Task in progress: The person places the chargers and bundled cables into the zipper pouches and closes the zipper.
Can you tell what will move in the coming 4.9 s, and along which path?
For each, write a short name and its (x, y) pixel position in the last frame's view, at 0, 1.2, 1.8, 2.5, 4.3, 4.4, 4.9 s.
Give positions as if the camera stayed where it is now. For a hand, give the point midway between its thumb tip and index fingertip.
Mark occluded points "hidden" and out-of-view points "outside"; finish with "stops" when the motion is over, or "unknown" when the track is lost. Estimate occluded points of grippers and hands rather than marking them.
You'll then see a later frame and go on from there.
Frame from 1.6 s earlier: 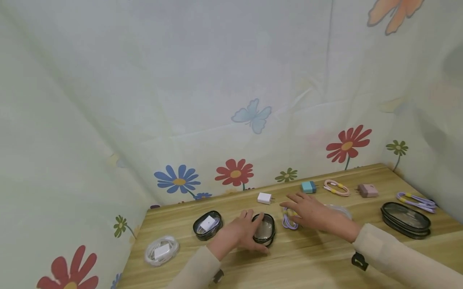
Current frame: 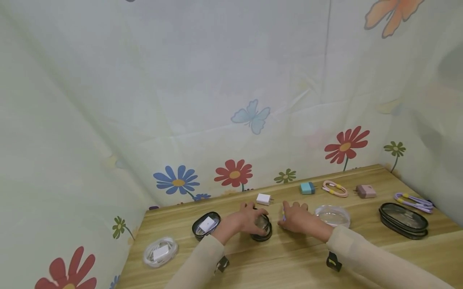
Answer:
bundled purple cable: (284, 217) (284, 213) (282, 209) (271, 220) (264, 222) stops
right hand: (277, 211) (282, 213) (276, 208) (271, 220) unknown

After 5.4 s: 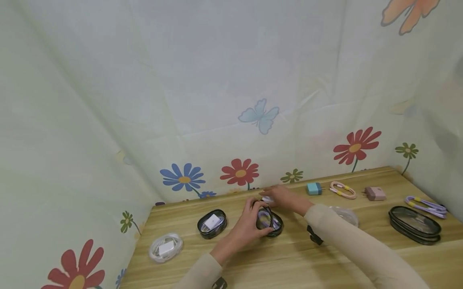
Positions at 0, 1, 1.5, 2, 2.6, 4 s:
white charger: (267, 198) (267, 195) (270, 202) (269, 209) (266, 217) (271, 222)
right hand: (258, 198) (260, 193) (263, 201) (263, 212) (266, 214) (271, 208)

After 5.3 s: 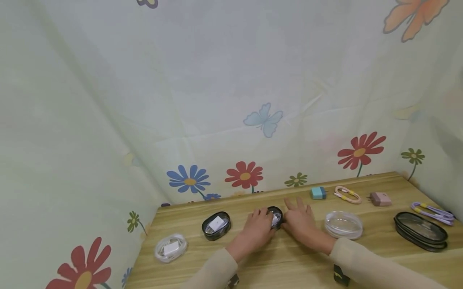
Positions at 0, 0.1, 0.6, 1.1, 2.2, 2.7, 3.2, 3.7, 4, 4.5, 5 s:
left hand: (268, 220) (269, 219) (271, 216) (274, 219) (272, 223) (273, 227) (271, 229) (275, 225) (273, 227) (270, 229) (265, 224)
right hand: (277, 223) (276, 223) (280, 221) (284, 213) (280, 223) (282, 217) (278, 210) (278, 221) (280, 223) (278, 215) (278, 211)

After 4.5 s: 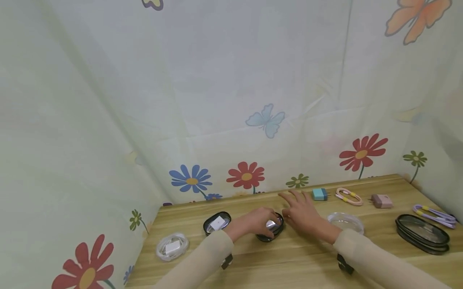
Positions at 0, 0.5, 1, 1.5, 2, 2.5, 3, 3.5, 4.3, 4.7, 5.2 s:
black-rimmed clear zipper pouch: (271, 226) (270, 222) (267, 221) (268, 222) (268, 222) (268, 219) stops
white charger: (271, 224) (267, 221) hidden hidden hidden hidden hidden hidden (268, 214) stops
white-rimmed clear zipper pouch: (346, 224) (346, 224) (346, 224) (346, 224) (346, 224) (346, 224) (346, 224) (346, 224) (344, 227) (344, 227) (330, 229)
left hand: (271, 229) (266, 225) (274, 220) (274, 222) (273, 223) (269, 223) (271, 220) (288, 217) (329, 225) (333, 231) (329, 230)
right hand: (279, 216) (279, 212) (278, 220) (279, 218) (275, 213) (276, 217) (286, 215) (308, 205) (336, 198) (340, 198) (340, 198)

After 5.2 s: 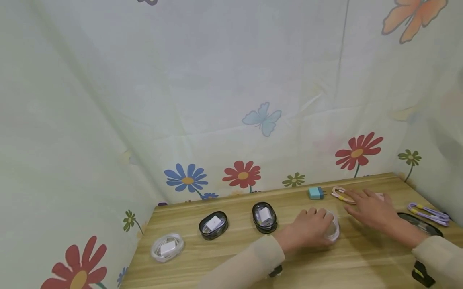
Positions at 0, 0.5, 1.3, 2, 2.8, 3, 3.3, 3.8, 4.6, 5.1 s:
bundled pink cable: (344, 195) (343, 195) (342, 195) (341, 193) (341, 193) (340, 193) (338, 196) (341, 215) (335, 226) (329, 225)
left hand: (325, 229) (331, 228) (328, 221) (324, 222) (324, 221) (324, 220) (324, 220) (324, 219) (323, 218) (317, 216)
right hand: (336, 197) (335, 195) (336, 194) (332, 194) (335, 194) (335, 194) (331, 196) (332, 214) (327, 225) (323, 221)

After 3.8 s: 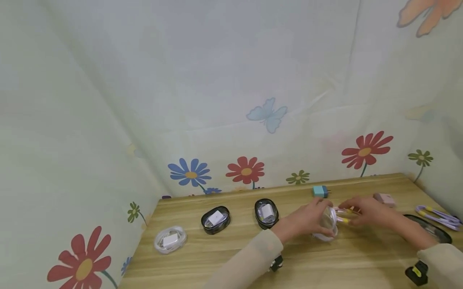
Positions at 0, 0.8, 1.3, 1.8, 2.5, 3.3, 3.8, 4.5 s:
bundled pink cable: (345, 215) (338, 226) (332, 225) (331, 224) (328, 223) (326, 226) stops
left hand: (327, 218) (326, 217) (320, 216) (320, 217) (317, 215) stops
right hand: (335, 214) (329, 225) (326, 221) (317, 217) (320, 221) (320, 222) (320, 199) (311, 188)

